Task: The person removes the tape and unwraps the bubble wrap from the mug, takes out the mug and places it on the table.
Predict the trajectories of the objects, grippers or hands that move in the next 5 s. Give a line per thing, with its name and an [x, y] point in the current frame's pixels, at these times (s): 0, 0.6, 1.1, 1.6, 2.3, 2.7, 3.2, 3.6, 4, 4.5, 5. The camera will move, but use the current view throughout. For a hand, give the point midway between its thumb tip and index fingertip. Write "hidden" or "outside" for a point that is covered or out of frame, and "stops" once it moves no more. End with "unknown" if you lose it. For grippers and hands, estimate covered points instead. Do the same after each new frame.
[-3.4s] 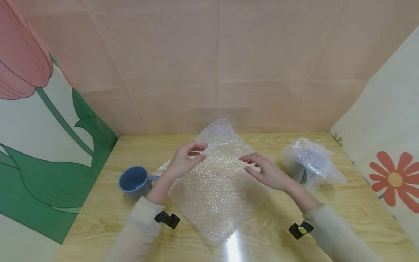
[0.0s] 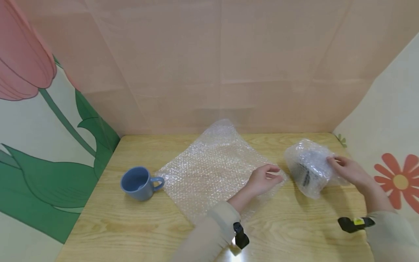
bubble-wrapped dark mug: [311, 167] [312, 168] [312, 170] [315, 170] [316, 169] [317, 170] [318, 169] [320, 167] [317, 163] [309, 156] [295, 152]
left hand: [290, 174] [297, 171] [301, 170] [304, 166] [308, 168] [309, 169] [312, 171] [315, 168] [313, 164] [303, 157] [291, 153]
right hand: [339, 159] [339, 162] [338, 165] [339, 166] [340, 168] [341, 168] [343, 168] [347, 166] [344, 161] [333, 154] [319, 149]

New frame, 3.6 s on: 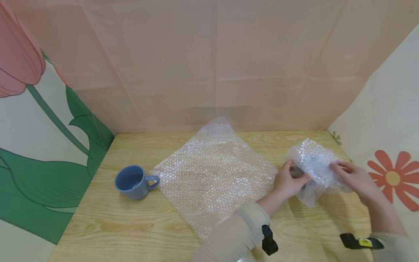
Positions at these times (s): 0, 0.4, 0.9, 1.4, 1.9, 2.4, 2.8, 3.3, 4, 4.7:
bubble-wrapped dark mug: [314, 168] [310, 164] [301, 157] [288, 152] [274, 151] [260, 150] [248, 150] [236, 151] [224, 155] [221, 158]
left hand: [310, 168] [307, 163] [298, 157] [286, 152] [271, 152] [256, 151] [245, 150] [231, 152] [219, 156] [216, 158]
right hand: [341, 165] [339, 161] [328, 154] [314, 149] [299, 147] [284, 146] [272, 146] [259, 148] [246, 154] [243, 157]

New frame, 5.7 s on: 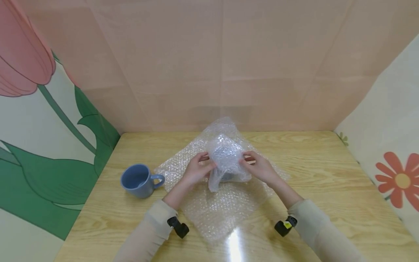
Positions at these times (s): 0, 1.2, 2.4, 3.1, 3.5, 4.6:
left hand: [220, 158] [226, 153] [228, 154] stops

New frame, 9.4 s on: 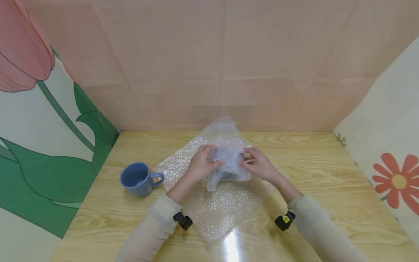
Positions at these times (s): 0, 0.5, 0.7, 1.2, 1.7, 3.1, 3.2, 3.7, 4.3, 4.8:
left hand: [227, 155] [229, 157] [231, 158] [230, 158] [227, 159] [211, 156] [209, 157] [198, 159] [188, 163] [185, 167]

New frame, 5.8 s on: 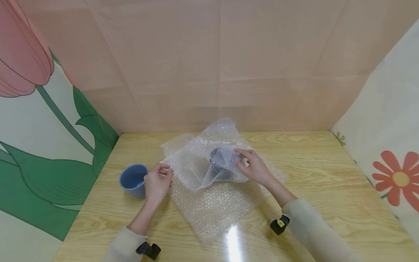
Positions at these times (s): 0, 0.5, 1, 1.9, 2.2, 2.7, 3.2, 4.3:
left hand: [178, 169] [181, 167] [197, 166] [220, 150] [225, 146] [227, 149] [226, 154] [226, 157]

